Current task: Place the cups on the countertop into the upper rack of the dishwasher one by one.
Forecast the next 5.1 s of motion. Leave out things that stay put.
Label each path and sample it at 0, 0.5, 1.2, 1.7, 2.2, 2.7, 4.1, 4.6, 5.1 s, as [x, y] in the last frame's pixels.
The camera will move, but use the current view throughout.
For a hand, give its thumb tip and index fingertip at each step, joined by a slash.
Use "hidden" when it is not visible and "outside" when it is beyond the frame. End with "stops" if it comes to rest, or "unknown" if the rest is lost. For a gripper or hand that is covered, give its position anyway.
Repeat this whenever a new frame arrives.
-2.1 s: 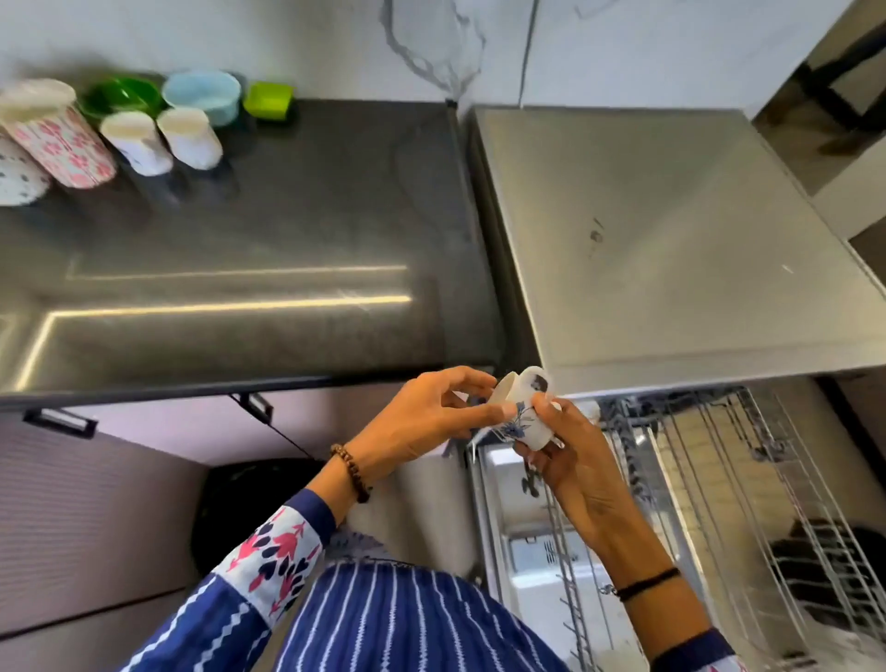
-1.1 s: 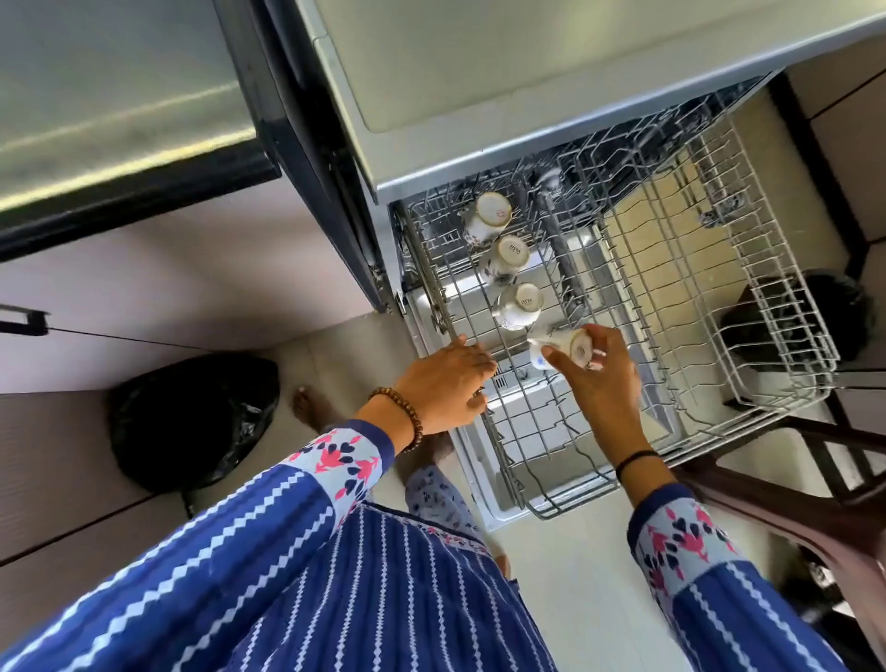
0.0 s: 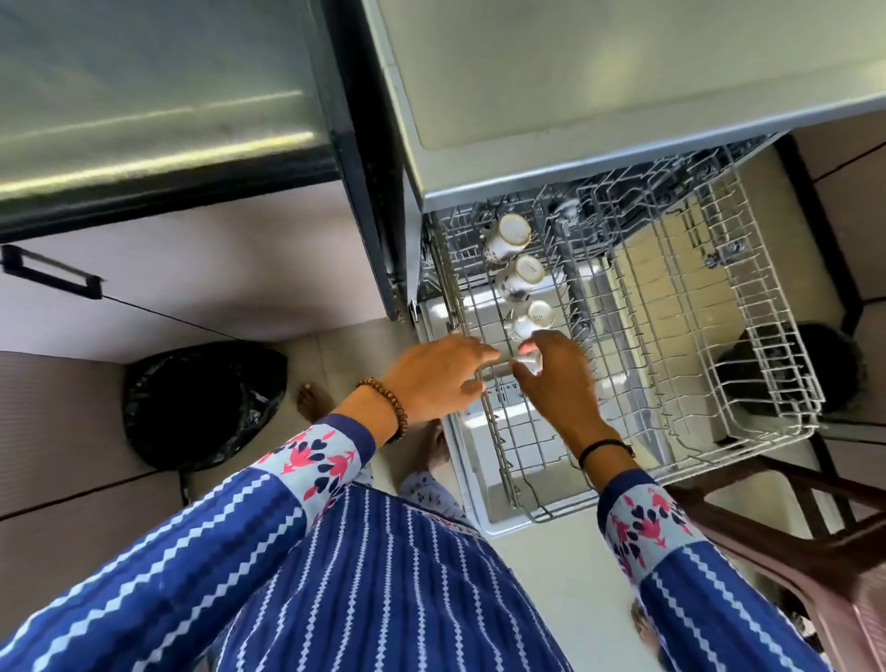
small white cup: outside outside outside outside outside outside [313, 113] [519, 271] [562, 259]
left hand: [487, 378]/[502, 343] [247, 296]/[248, 257] outside outside outside outside [326, 150]/[326, 117] [541, 300]/[507, 268] [522, 311]/[511, 286]
right hand: [513, 364]/[520, 350] [295, 314]/[299, 297] outside outside outside outside [355, 126]/[369, 100] [542, 286]/[523, 273] [561, 258]/[572, 250]

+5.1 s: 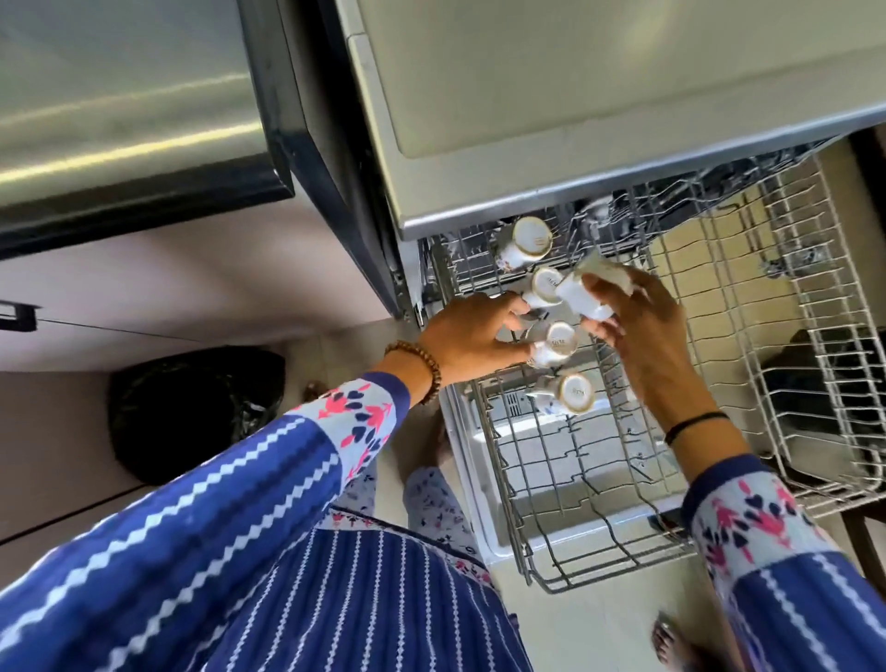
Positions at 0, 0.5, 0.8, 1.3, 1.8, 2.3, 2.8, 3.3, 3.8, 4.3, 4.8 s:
small white cup: [592, 287] [581, 238] [572, 236] [574, 244] stops
left hand: [539, 351]/[526, 313] [522, 348]/[527, 326] [519, 346]/[526, 324] [518, 347]/[526, 324] [302, 334]/[312, 294] outside outside outside outside outside outside
right hand: [590, 282]/[604, 268] [561, 258]/[589, 214] [552, 259]/[579, 210] [556, 287]/[578, 259] [334, 339]/[341, 320] outside outside outside outside outside outside

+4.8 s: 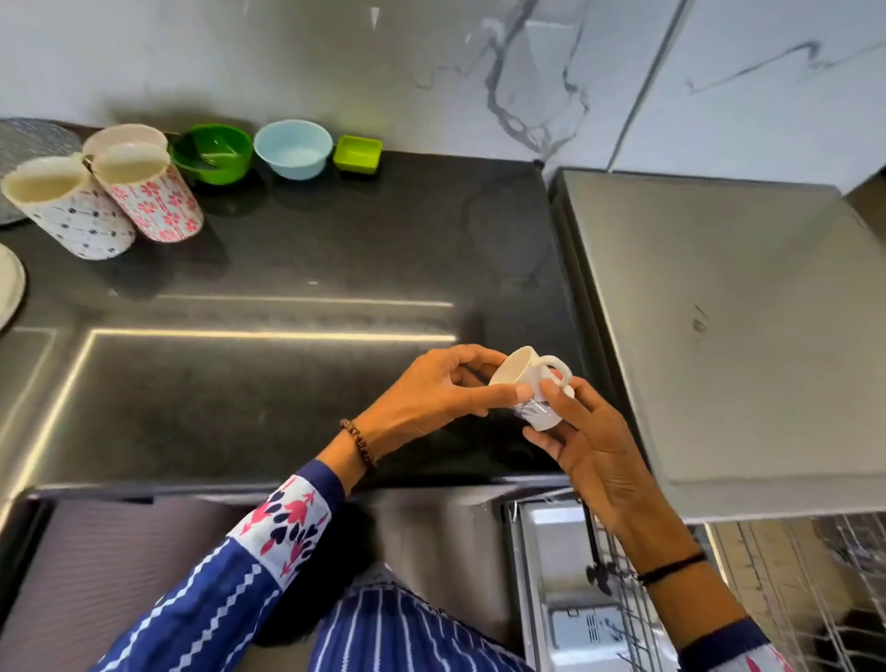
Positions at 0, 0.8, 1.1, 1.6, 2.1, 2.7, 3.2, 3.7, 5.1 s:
small white cup with blue print: [530, 388] [784, 648] [762, 612] [717, 550] [702, 544] stops
left hand: [527, 388]/[519, 362] [809, 669]/[773, 621] [737, 661]/[713, 607] [688, 634]/[683, 599] [690, 629]/[688, 596] [692, 624]/[689, 593] [668, 586]/[674, 557] [471, 468]/[472, 438] [164, 218]/[117, 184]
right hand: [552, 387]/[537, 371] [806, 663]/[778, 629] [775, 619]/[770, 607] [712, 563]/[721, 535] [704, 556]/[708, 529] [710, 576]/[716, 555] [668, 582]/[665, 565] [496, 460]/[494, 443] [149, 210]/[168, 169]

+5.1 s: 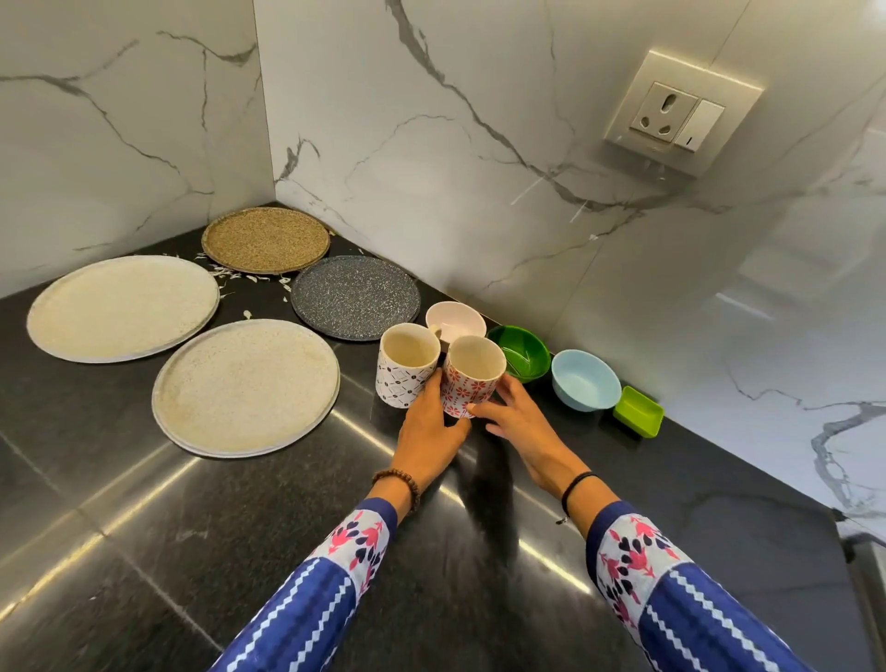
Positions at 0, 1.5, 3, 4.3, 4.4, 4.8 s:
white mug with red flowers: [471, 376] outside outside hidden hidden hidden
left hand: [473, 415]/[452, 367] outside outside outside outside outside
right hand: [468, 406]/[490, 368] outside outside outside outside outside

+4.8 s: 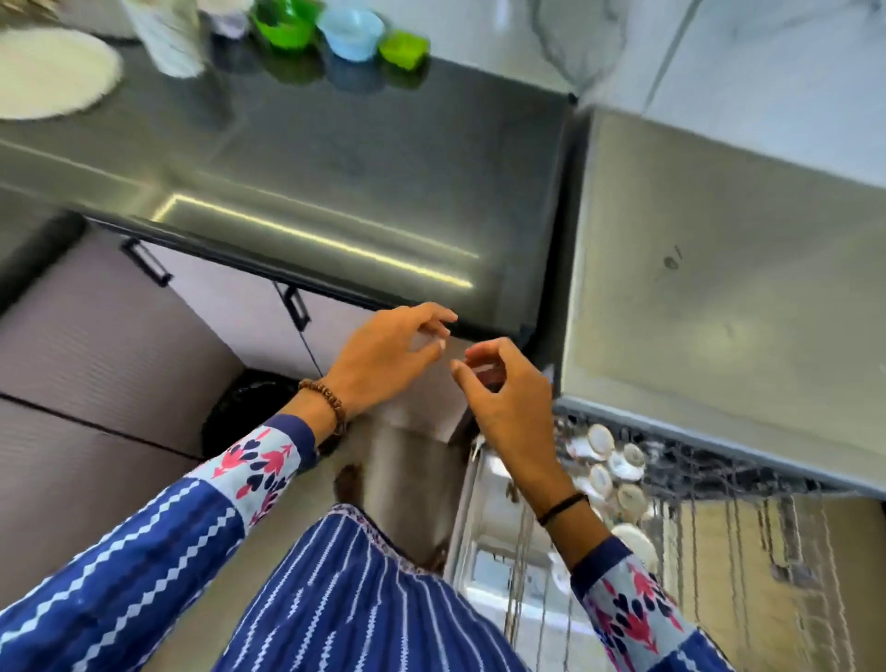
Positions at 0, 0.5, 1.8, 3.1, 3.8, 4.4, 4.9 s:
white mug with black lattice pattern: [169, 35] [169, 35] [160, 23] [339, 128] [589, 443] [655, 631] [648, 616]
left hand: [442, 345]/[454, 318] [263, 158]/[265, 132] [173, 26]/outside [331, 118]/[322, 74] [597, 485]/[588, 393] [580, 615]/[596, 575] [553, 593]/[563, 575]
right hand: [457, 363]/[468, 360] [283, 148]/[297, 146] [163, 17]/[181, 2] [372, 107]/[332, 123] [641, 426]/[574, 424] [694, 619]/[667, 616] [627, 628]/[663, 593]

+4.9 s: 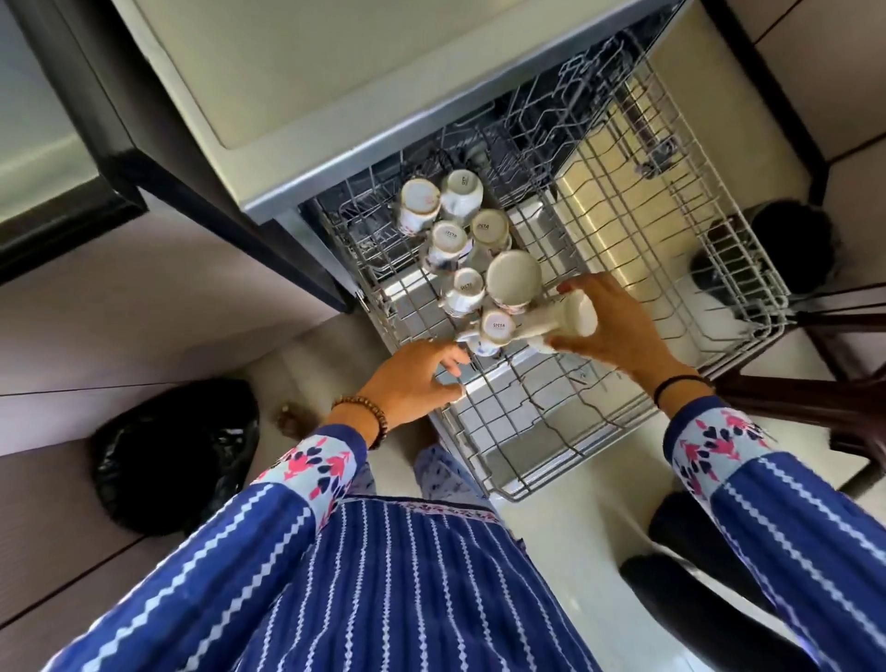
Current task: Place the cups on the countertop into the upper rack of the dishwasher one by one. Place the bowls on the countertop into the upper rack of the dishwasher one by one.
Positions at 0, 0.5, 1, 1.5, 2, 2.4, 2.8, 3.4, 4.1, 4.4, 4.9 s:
white mug with black lattice pattern: [561, 320] [551, 330] [548, 329] [542, 332] [537, 339] [539, 338] [532, 337] hidden hidden hidden hidden
left hand: [464, 388]/[467, 361] [460, 381]/[466, 365] [456, 379]/[466, 366] [457, 378]/[467, 366] [458, 380]/[467, 368] [457, 380]/[466, 368] [452, 360]/[461, 347] [67, 253]/[57, 211] outside outside outside
right hand: [549, 347]/[561, 290] [559, 360]/[543, 304] [554, 365]/[546, 297] [539, 371]/[546, 303] [545, 373]/[533, 303] [542, 374]/[552, 310] [528, 352]/[532, 315] [115, 260]/[108, 241] outside outside outside

